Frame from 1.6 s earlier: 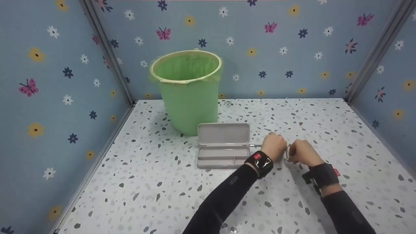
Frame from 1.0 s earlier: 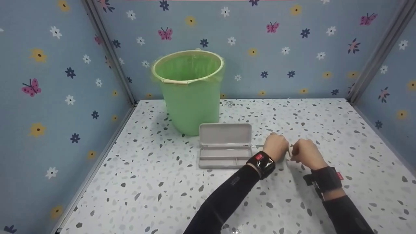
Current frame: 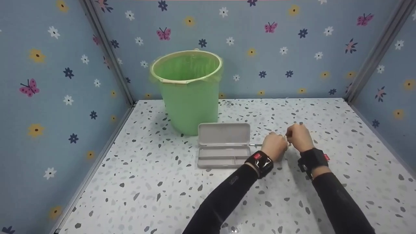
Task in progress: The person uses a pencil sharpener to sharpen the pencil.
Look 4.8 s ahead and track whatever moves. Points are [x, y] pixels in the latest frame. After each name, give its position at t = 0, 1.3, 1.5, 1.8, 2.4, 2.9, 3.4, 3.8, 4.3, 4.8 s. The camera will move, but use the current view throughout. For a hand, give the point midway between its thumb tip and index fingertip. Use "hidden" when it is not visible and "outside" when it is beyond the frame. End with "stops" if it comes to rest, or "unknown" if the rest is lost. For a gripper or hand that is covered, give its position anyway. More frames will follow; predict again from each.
right hand: [283, 134] [287, 151] [287, 145] [286, 137] [282, 136] [282, 151] [284, 156] [287, 150] [286, 139] [283, 134]

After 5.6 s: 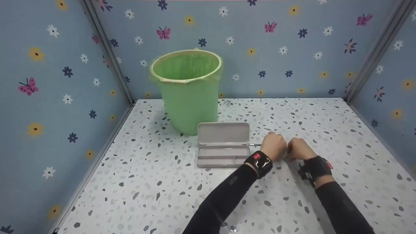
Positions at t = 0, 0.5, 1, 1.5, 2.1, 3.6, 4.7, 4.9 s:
right hand: [281, 153] [285, 154] [286, 144] [283, 134] [282, 144] [285, 135] [283, 152] [283, 155]

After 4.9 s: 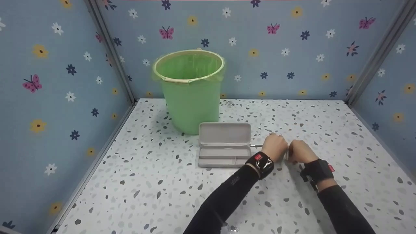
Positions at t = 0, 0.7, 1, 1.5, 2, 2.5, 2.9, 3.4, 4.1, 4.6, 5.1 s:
left hand: [275, 142] [280, 143] [280, 139] [276, 142] [275, 143] [274, 143] [280, 143] [280, 141] [276, 145] [273, 147] [257, 143]
right hand: [284, 156] [288, 145] [287, 137] [284, 137] [283, 151] [286, 157] [287, 149] [285, 135] [282, 150] stops

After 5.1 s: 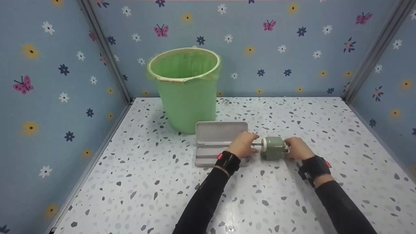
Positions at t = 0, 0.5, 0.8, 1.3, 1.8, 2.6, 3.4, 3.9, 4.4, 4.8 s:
dark pencil: [257, 144] [260, 144] [260, 144] [259, 144] [256, 144] [231, 136] [222, 135] [216, 143] [215, 151] [214, 151]
left hand: [254, 142] [257, 141] [258, 142] [256, 142] [251, 142] [225, 135] [216, 135] [211, 141] [209, 147] [209, 149]
right hand: [278, 148] [265, 141] stops

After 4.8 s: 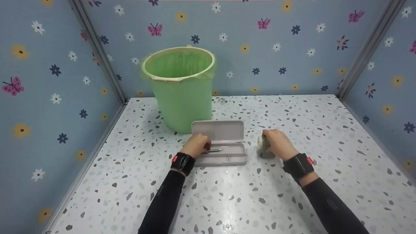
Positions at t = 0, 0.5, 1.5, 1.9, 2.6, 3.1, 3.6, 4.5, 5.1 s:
green hand-crank pencil sharpener: [265, 146] [265, 146] [270, 146] [270, 146] [264, 146] [266, 145] [266, 144] [267, 137] [263, 139]
dark pencil: [210, 151] [210, 151] [202, 152] stops
gray pencil case: [218, 143] [218, 143] [216, 143] [209, 145] stops
left hand: [205, 148] [204, 148] [189, 148] [179, 150] [227, 139] [256, 143] [259, 143] [260, 139] [255, 141]
right hand: [261, 141] [260, 141] [234, 157] [227, 158] [251, 139] [265, 139] [265, 140] [266, 130] [261, 136]

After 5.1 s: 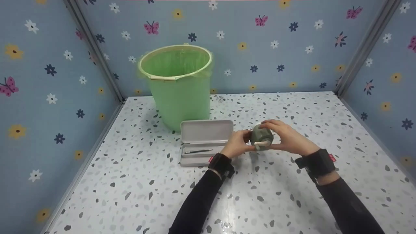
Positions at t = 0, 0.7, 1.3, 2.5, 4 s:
green hand-crank pencil sharpener: [261, 137] [261, 147] [259, 136] [252, 128] [245, 128]
translucent shavings drawer: hidden hidden hidden [255, 139] [255, 92]
left hand: [253, 139] [252, 143] [251, 137] [245, 133] [237, 132]
right hand: [259, 134] [256, 141] [257, 134] [252, 132] [256, 91]

